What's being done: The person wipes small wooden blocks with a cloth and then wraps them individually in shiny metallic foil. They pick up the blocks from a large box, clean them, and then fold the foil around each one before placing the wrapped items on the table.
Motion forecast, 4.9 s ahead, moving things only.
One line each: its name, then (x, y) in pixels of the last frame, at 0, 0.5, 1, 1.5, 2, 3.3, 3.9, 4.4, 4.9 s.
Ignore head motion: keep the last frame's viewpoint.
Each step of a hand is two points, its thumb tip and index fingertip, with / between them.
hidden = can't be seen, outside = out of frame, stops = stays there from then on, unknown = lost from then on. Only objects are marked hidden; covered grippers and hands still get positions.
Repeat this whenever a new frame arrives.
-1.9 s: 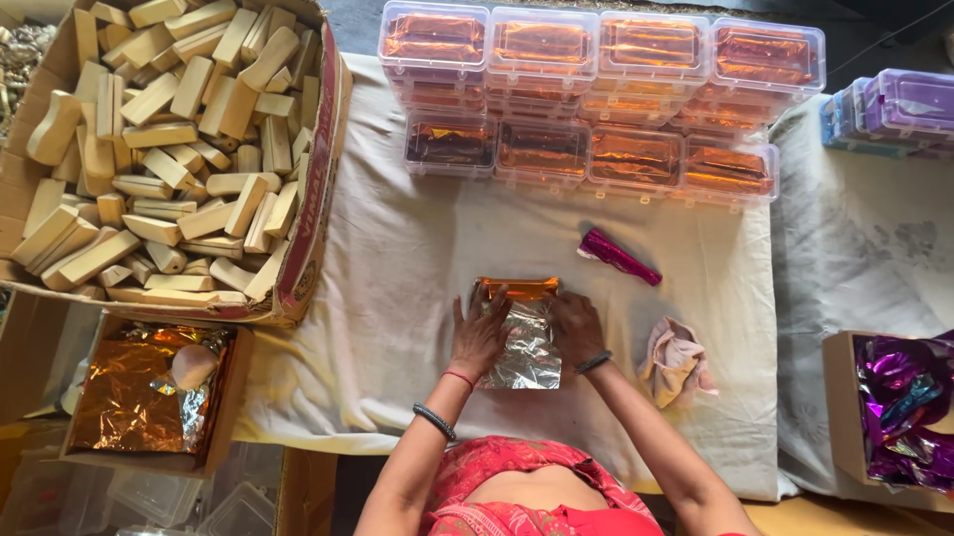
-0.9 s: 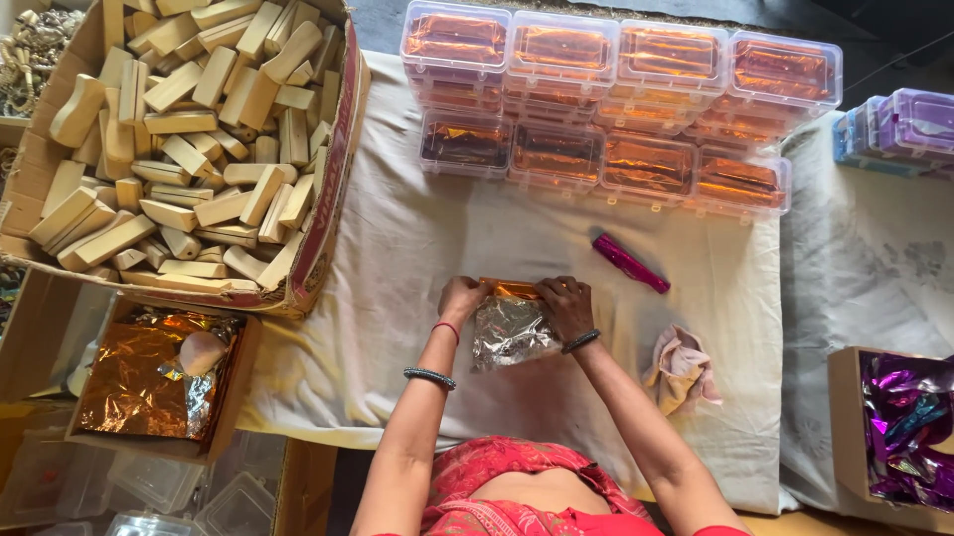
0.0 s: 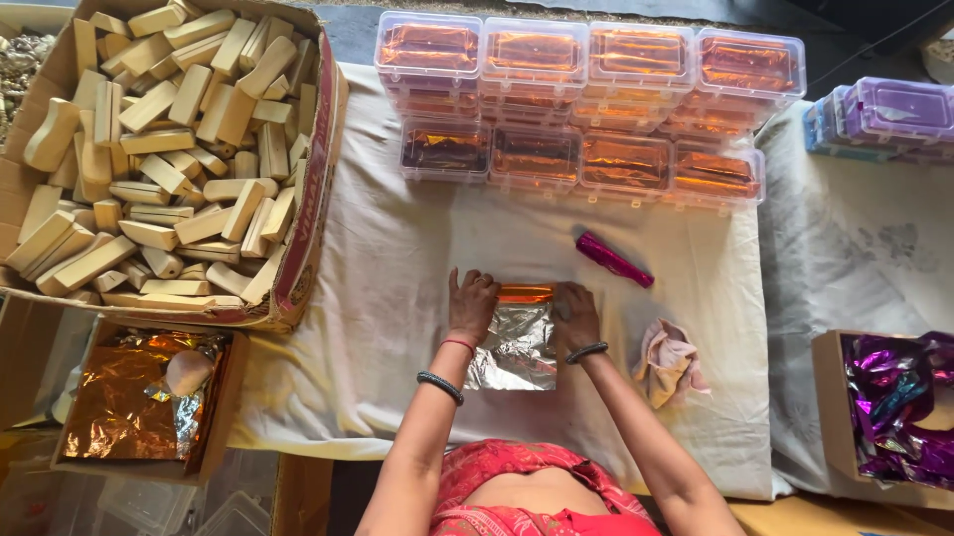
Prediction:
orange foil-wrapped wooden block: (519, 328) (513, 324) (514, 320) (511, 324) (505, 314) (501, 324) stops
left hand: (494, 297)/(498, 288) (491, 302)/(495, 284) (496, 299)/(496, 285) (496, 302)/(486, 282) (464, 291)/(458, 273) (516, 386)/(522, 363) (515, 386)/(525, 360) (517, 402)/(526, 357) (523, 397)/(530, 351)
right hand: (553, 309)/(556, 285) (529, 299)/(527, 286) (530, 303)/(528, 284) (526, 293)/(527, 281) (528, 303)/(527, 289) (521, 308)/(525, 296) (520, 314)/(519, 299) (518, 325)/(522, 321) (522, 315)/(516, 292)

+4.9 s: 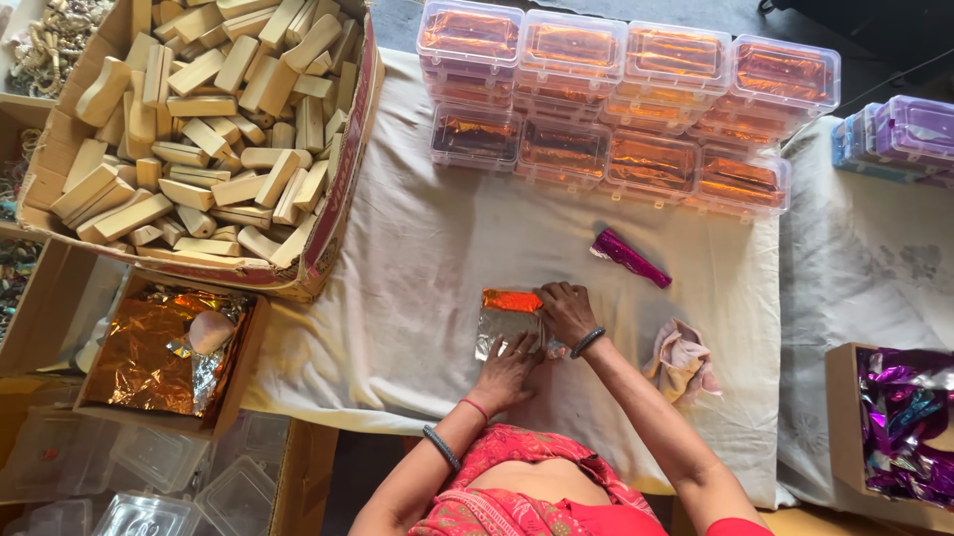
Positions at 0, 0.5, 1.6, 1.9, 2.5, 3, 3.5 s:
orange foil-wrapped wooden block: (514, 316) (521, 293) (519, 297) (518, 297) (516, 300) (514, 300) (526, 286)
left hand: (533, 394)/(543, 349) (540, 381)/(547, 333) stops
right hand: (539, 312)/(534, 289) (542, 286)/(542, 272) (545, 305)/(542, 287) (541, 295)/(543, 276) (539, 306)/(541, 293) (536, 309)/(535, 293) (546, 300)/(544, 290)

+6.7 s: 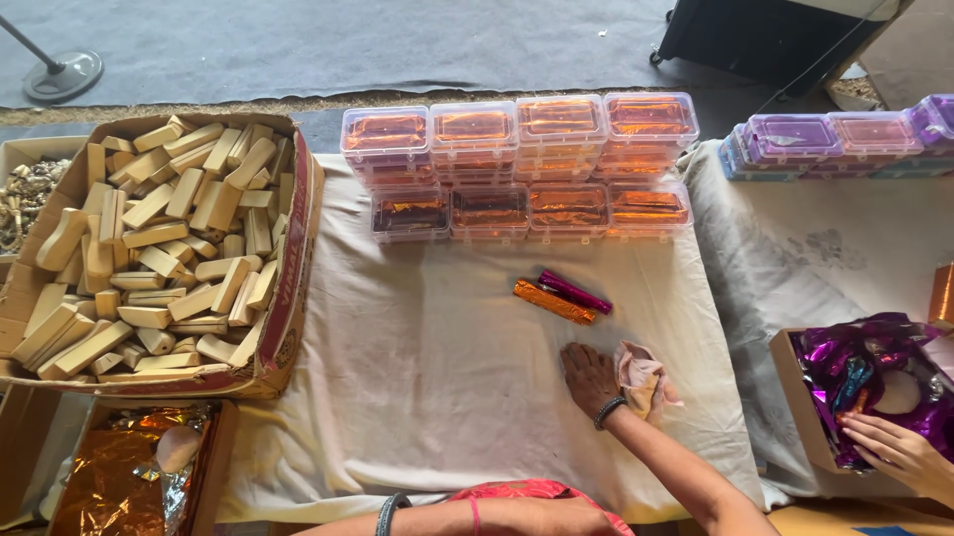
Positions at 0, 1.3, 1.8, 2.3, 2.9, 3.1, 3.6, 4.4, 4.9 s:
right hand: (569, 375)/(564, 351) (564, 375)/(560, 351) (560, 373)/(556, 349) (560, 369)/(555, 344) (560, 358)/(556, 341) (561, 356)/(559, 342) (562, 357)/(560, 345) (570, 356)/(566, 347) (587, 357)/(578, 345)

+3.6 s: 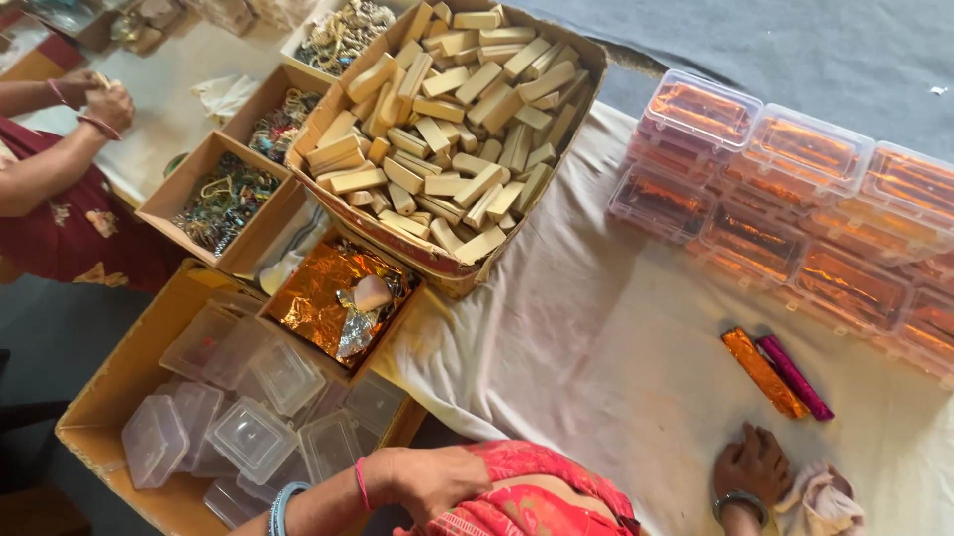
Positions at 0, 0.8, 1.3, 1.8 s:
left hand: outside/(460, 509) (468, 528)/(490, 499) (287, 445)/(290, 445) (299, 408)/(313, 412)
right hand: (742, 446)/(746, 433) (747, 450)/(749, 438) (767, 463)/(764, 444) (761, 466)/(765, 446)

